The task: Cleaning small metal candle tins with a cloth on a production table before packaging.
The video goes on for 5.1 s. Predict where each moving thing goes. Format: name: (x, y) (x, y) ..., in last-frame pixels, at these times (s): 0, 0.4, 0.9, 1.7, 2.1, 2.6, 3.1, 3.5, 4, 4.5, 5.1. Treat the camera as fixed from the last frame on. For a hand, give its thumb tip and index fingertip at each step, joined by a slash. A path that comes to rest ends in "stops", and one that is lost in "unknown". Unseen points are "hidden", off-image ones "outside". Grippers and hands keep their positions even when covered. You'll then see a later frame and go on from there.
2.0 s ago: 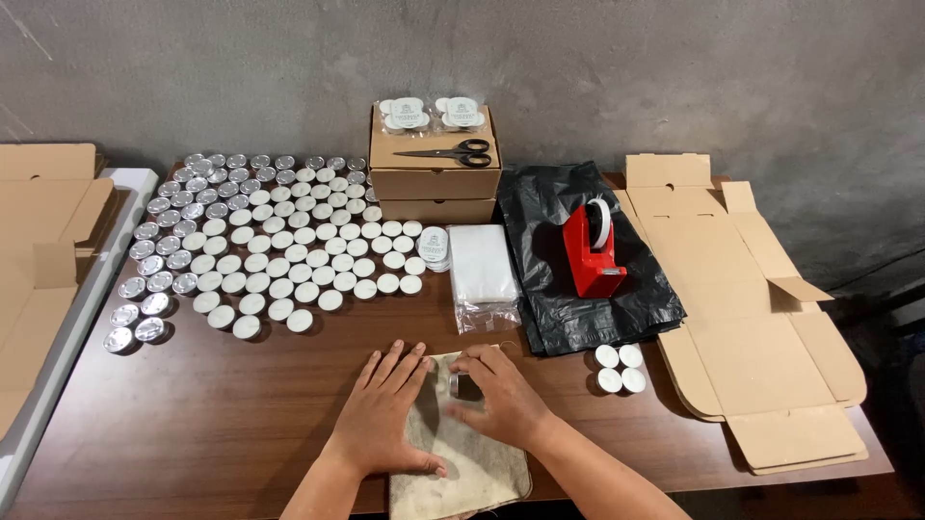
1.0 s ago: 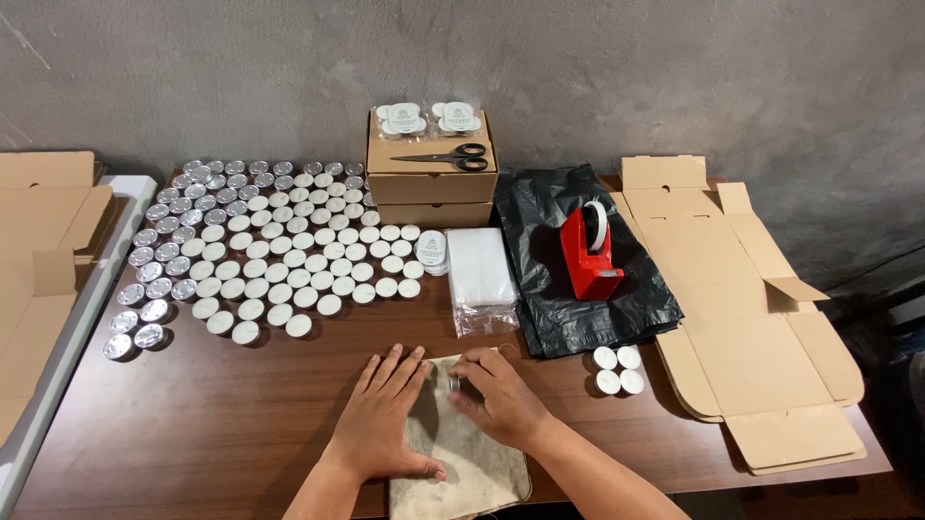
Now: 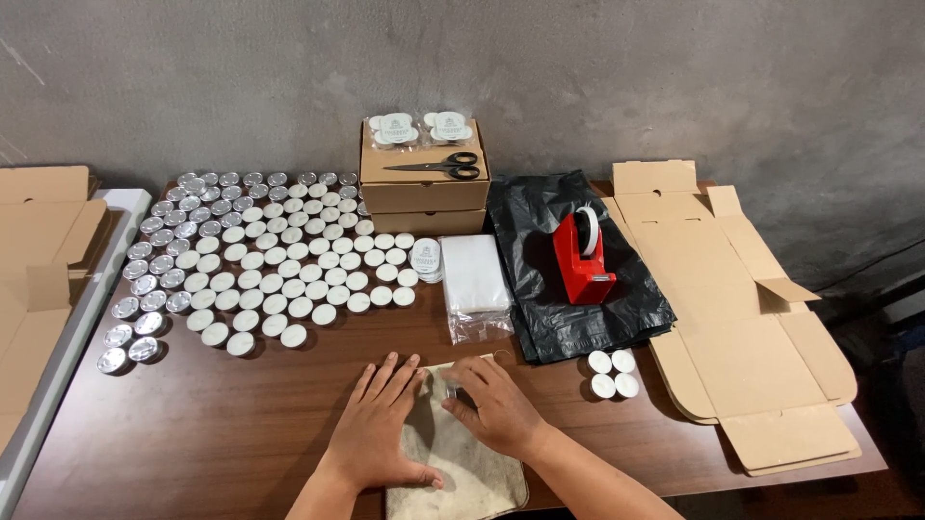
small metal tin with white candle: (452, 391) (455, 389) (454, 393) (453, 393) (455, 393) (456, 396) (458, 397) (457, 389) (456, 401) (455, 428) (559, 380)
right hand: (444, 403)/(442, 377) (445, 400)/(448, 383) (444, 410)/(446, 384) (446, 404)/(448, 383) (446, 405)/(444, 375) (443, 407)/(445, 383) (444, 411)/(450, 389) (449, 397)/(451, 381) (449, 425)/(441, 390) (448, 448)/(439, 420) (545, 391)/(553, 363)

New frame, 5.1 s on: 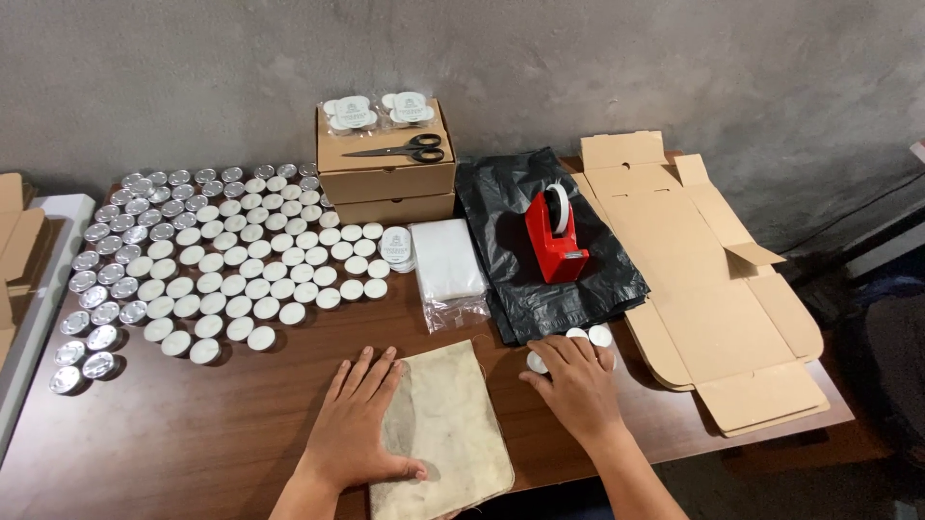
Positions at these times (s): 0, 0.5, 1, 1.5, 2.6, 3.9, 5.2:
small metal tin with white candle: (262, 338) (262, 338) (263, 345) (264, 352) (420, 416) (424, 407) (417, 402)
left hand: (433, 477)/(400, 363) (436, 470)/(404, 361) (320, 335)/(320, 324) (286, 361)/(291, 350) (439, 467)/(395, 381) (439, 465)/(397, 377) (440, 466)/(397, 374)
right hand: (524, 374)/(531, 345) (437, 393)/(430, 373) (406, 407)/(410, 388) (406, 405)/(406, 387) (412, 443)/(402, 416) (415, 432)/(417, 405) (415, 419)/(411, 390)

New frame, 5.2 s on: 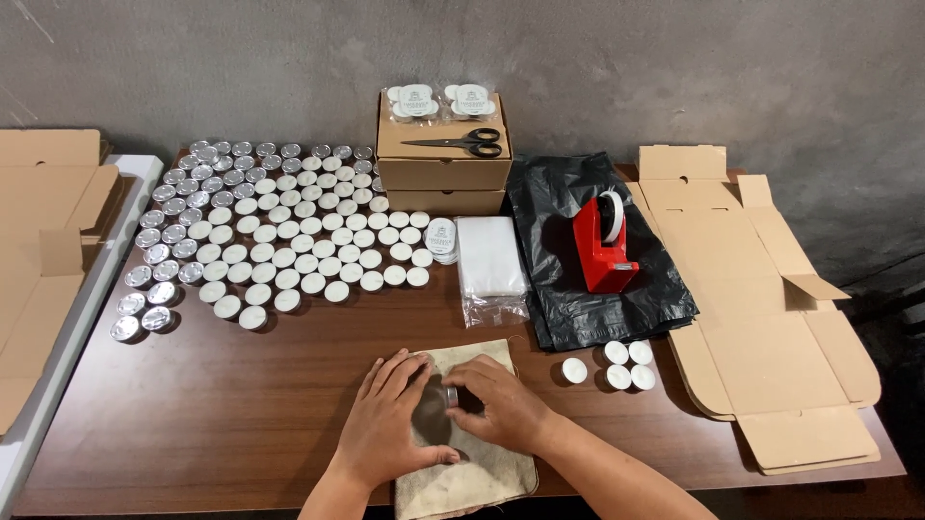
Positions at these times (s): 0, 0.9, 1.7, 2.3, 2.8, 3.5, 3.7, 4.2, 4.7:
small metal tin with white candle: (451, 396) (453, 385) (450, 392) (449, 394) (450, 389) (451, 393) (451, 381) (454, 388) (455, 372)
left hand: (463, 462)/(430, 364) (464, 463)/(429, 367) (465, 462)/(430, 364) (464, 461)/(430, 366) (464, 461)/(429, 367) (464, 461)/(430, 366) (464, 462)/(430, 367) (444, 406)/(398, 349) (428, 381)/(417, 345)
right hand: (445, 412)/(443, 383) (449, 396)/(444, 375) (447, 409)/(442, 378) (446, 411)/(441, 382) (446, 404)/(440, 375) (446, 407)/(439, 385) (448, 393)/(443, 372) (450, 405)/(441, 371) (450, 390)/(451, 359)

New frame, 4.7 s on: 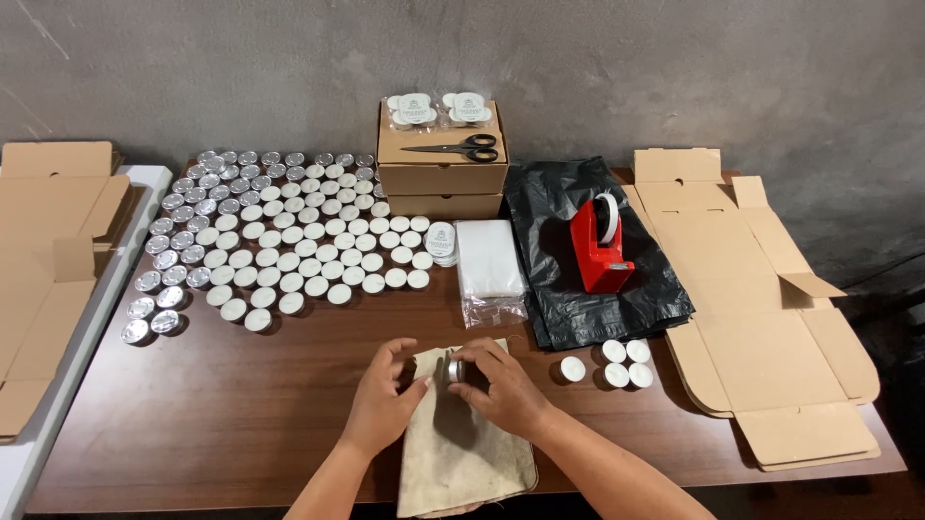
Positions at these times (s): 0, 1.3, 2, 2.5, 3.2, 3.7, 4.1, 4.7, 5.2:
small metal tin with white candle: (455, 371) (450, 365) (441, 384) (443, 378) (440, 378) (443, 376) (437, 383) (455, 385) (455, 393)
left hand: (429, 380)/(418, 345) (431, 379)/(450, 367) (420, 371)/(436, 365) (426, 376)/(442, 373) (424, 377)/(442, 369) (425, 378)/(443, 371) (421, 376)/(440, 364) (443, 421)/(423, 358) (463, 447)/(422, 355)
right hand: (451, 388)/(452, 358) (447, 378)/(445, 350) (440, 403)/(434, 388) (444, 394)/(441, 368) (439, 392)/(438, 366) (437, 394)/(436, 363) (440, 405)/(433, 372) (443, 407)/(445, 370) (460, 405)/(439, 395)

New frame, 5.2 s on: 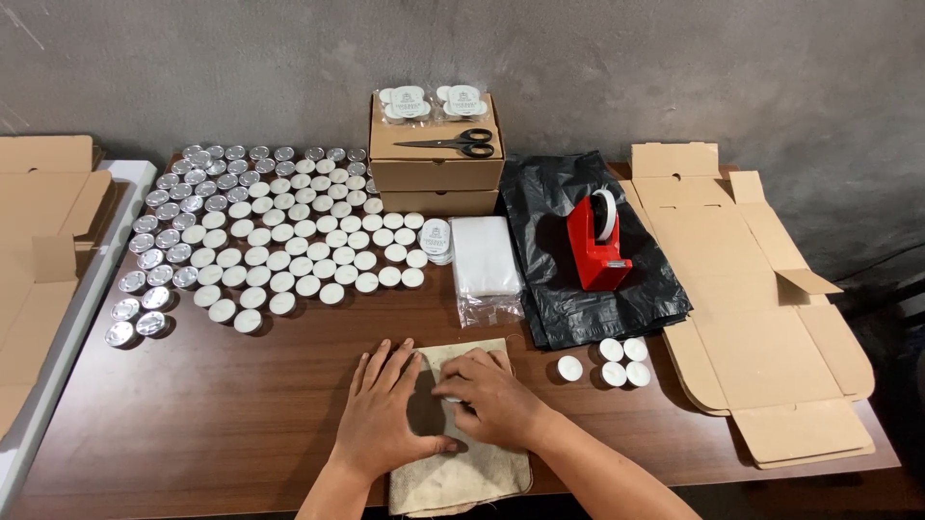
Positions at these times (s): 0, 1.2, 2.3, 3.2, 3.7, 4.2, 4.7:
right hand: (457, 406)/(436, 396) (455, 418)/(431, 382) (455, 415)/(439, 371) (448, 407)/(444, 365) (459, 411)/(440, 371) stops

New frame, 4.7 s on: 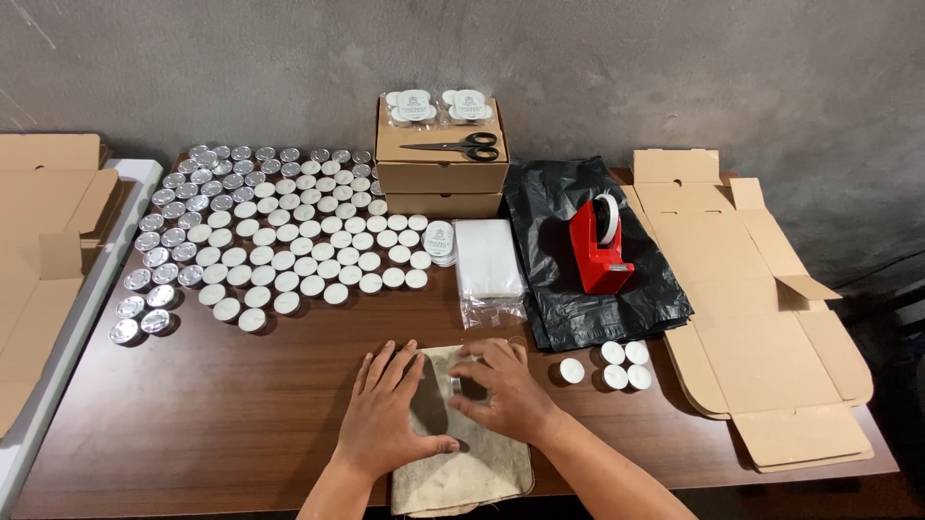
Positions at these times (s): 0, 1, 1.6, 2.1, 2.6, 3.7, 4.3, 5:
small metal tin with white candle: (457, 384) (456, 379) (459, 378) (459, 376) (457, 381) (576, 405) (573, 396) (573, 396)
left hand: (462, 448)/(421, 354) (463, 447)/(421, 361) (462, 447)/(422, 356) (462, 447)/(422, 357) (463, 446)/(421, 358) (460, 447)/(421, 355) (461, 448)/(419, 355) (286, 333)/(281, 316)
right hand: (449, 403)/(448, 376) (450, 392)/(450, 351) (451, 391)/(455, 371) (451, 387)/(452, 368) (450, 395)/(449, 349) (559, 416)/(575, 385) (532, 411)/(569, 388) (468, 457)/(469, 424)

